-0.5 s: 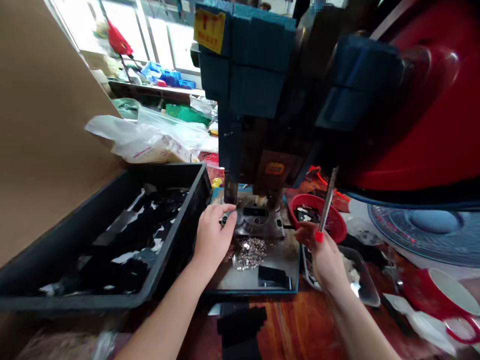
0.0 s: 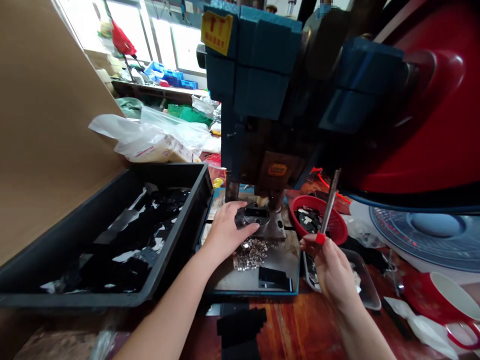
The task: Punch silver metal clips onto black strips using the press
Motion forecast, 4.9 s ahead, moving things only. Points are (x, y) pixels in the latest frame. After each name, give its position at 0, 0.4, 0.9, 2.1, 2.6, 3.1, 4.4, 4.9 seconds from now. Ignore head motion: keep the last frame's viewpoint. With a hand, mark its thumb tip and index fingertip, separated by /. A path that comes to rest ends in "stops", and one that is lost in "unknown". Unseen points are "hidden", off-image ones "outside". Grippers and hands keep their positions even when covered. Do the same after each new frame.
small flat metal tool: hidden hidden hidden (234, 249) hidden hidden (224, 241) (232, 250)
left hand: (254, 224)/(246, 204) (254, 223)/(247, 208) (234, 239)/(232, 223) (239, 251)/(238, 241) (236, 250)/(238, 246) (235, 250)/(236, 247) (222, 241)/(224, 234) (226, 258)/(231, 250)
right hand: (324, 240)/(308, 239) (324, 242)/(306, 240) (324, 238)/(306, 238) (293, 209)/(293, 212) (263, 256)/(260, 258) (271, 249)/(266, 251) (268, 211)/(264, 211) (277, 287)/(273, 266)

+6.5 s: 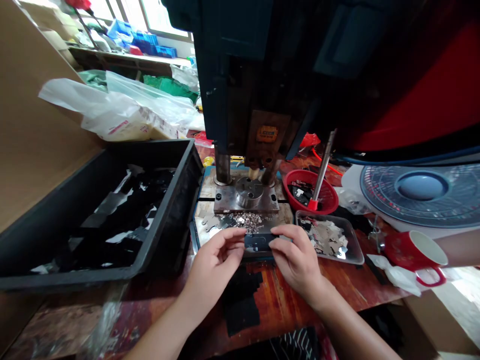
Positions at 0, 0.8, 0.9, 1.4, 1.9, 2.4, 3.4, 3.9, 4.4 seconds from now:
black strip: (258, 242) (248, 185) (247, 184) (247, 184) (245, 184) (249, 186) (249, 186) (249, 186) (244, 185)
left hand: (244, 248)/(246, 233) (244, 183)/(244, 182) (243, 184)/(243, 181) (241, 184)/(247, 180) (239, 184)/(243, 177) (223, 223)/(222, 220) (233, 225)/(235, 221) (232, 219)/(233, 215) (231, 205)/(232, 202)
right hand: (278, 245)/(268, 247) (255, 183)/(254, 184) (253, 183)/(253, 183) (252, 184)/(250, 182) (250, 183)/(248, 179) (285, 210)/(280, 210) (298, 256)/(285, 251) (288, 234)/(283, 236) (251, 185)/(249, 188)

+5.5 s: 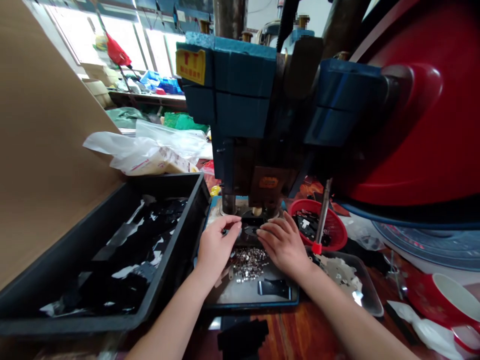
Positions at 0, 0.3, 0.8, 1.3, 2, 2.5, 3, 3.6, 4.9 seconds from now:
small flat metal tool: (225, 232) hidden hidden hidden hidden (224, 261) (224, 259) hidden (224, 260)
left hand: (239, 223)/(241, 221) (240, 225)/(242, 221) (240, 223)/(241, 220) (246, 218)/(248, 217) (242, 217)/(244, 213) (223, 265)/(224, 257) (227, 262)/(228, 254) (224, 263)/(228, 255) (219, 261)/(222, 254)
right hand: (262, 238)/(257, 235) (260, 221)/(258, 222) (256, 231)/(252, 225) (261, 230)/(255, 221) (263, 230)/(260, 219) (288, 261)/(282, 258) (276, 252)/(269, 243) (251, 238)/(248, 228) (263, 223)/(265, 219)

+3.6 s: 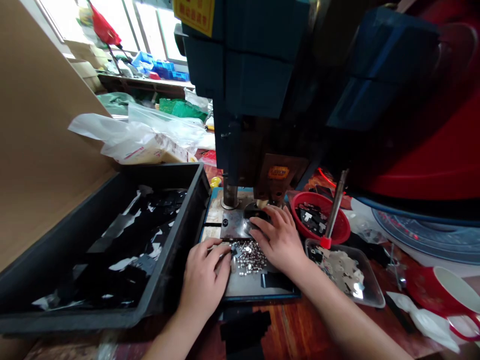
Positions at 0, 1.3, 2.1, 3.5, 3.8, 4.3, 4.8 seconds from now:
black strip: (256, 213) (258, 213) hidden (236, 242) (244, 242) (251, 238) (258, 224)
left hand: (226, 255)/(229, 248) (221, 254)/(224, 247) (246, 263)/(245, 256) (242, 252)/(229, 227) (244, 249)/(237, 232) (245, 241)/(250, 237) (252, 223)/(252, 219)
right hand: (254, 230)/(251, 220) (266, 215)/(268, 211) (272, 258)/(268, 258) (268, 234)/(258, 230) (253, 250)/(246, 245) (262, 239)/(256, 235) (266, 224)/(264, 224)

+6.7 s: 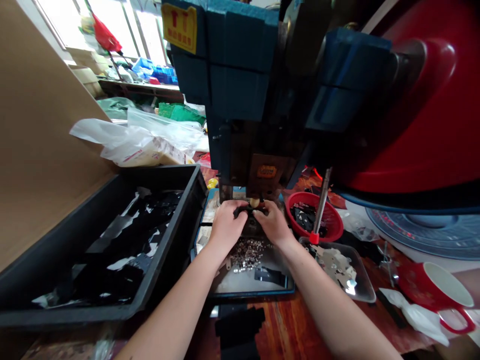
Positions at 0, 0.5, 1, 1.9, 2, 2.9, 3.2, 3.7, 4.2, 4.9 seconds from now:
left hand: (244, 210)/(249, 204) (225, 250)/(226, 244) (227, 255)/(226, 253) (241, 260)/(243, 259) (241, 260)/(243, 259) (240, 260)/(242, 259) (237, 257)/(241, 253) (234, 226)/(237, 220) (237, 212)/(240, 207) (244, 209)/(247, 209)
right hand: (256, 210)/(254, 206) (287, 244)/(281, 245) (286, 260)/(280, 253) (289, 261)/(276, 254) (291, 260)/(277, 252) (297, 278)/(287, 265) (299, 294)/(290, 290) (259, 214)/(257, 216) (253, 221)/(250, 215) (257, 220)/(252, 213)

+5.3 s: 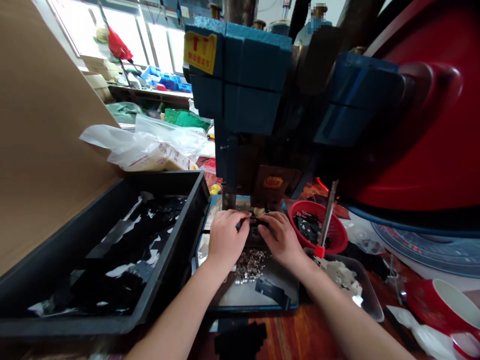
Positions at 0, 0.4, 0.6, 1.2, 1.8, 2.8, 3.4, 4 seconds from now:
small flat metal tool: hidden hidden (237, 239) (227, 237) hidden hidden hidden hidden
left hand: (247, 218)/(251, 218) (250, 221)/(253, 220) (249, 232)/(252, 229) (238, 230)/(242, 227) (241, 220)/(244, 218) (246, 218)/(251, 215) stops
right hand: (261, 226)/(256, 219) (263, 225)/(257, 220) (263, 231)/(260, 233) (260, 220)/(259, 221) (254, 234)/(251, 222) (254, 236)/(252, 221) (258, 236)/(254, 225) (261, 234)/(256, 224)

